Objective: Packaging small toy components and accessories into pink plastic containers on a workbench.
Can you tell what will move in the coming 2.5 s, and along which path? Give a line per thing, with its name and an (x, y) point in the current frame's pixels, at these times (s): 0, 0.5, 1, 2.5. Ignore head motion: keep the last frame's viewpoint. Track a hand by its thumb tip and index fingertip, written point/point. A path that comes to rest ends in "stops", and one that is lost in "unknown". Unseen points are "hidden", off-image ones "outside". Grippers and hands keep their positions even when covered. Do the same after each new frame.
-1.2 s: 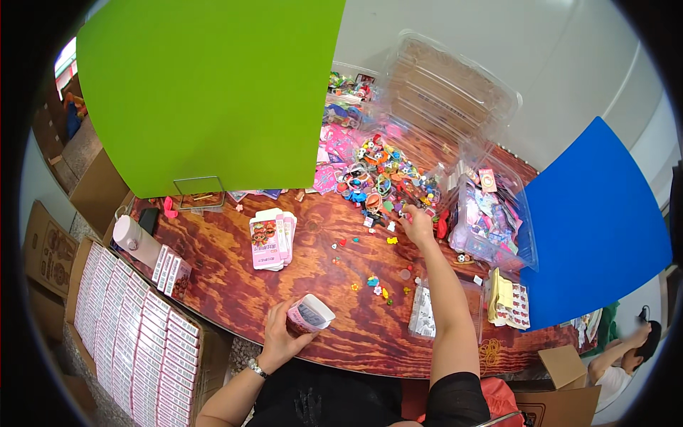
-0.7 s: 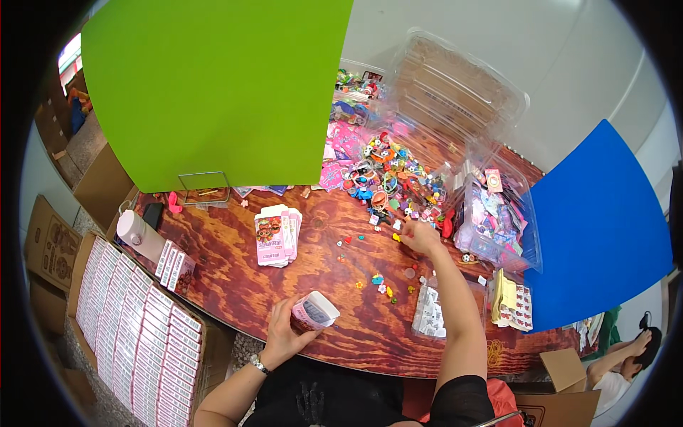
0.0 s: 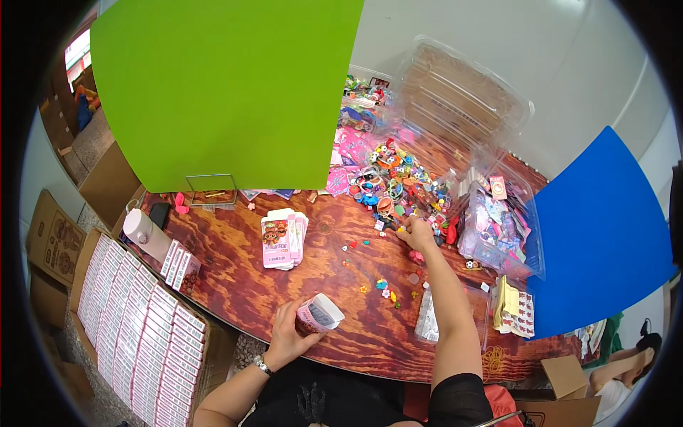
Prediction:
open pink printed carton: (319, 315) (318, 315) (322, 306) (318, 300)
small yellow toy piece: (401, 230) (386, 208) (399, 215) hidden
orange oval toy: (384, 204) (382, 203) (381, 241) (324, 297)
pale toy bracelet: (385, 207) (384, 205) (383, 233) (375, 253)
right hand: (397, 235)/(406, 225) (380, 212)/(393, 207) (392, 220)/(395, 217) (359, 288)/(350, 272)

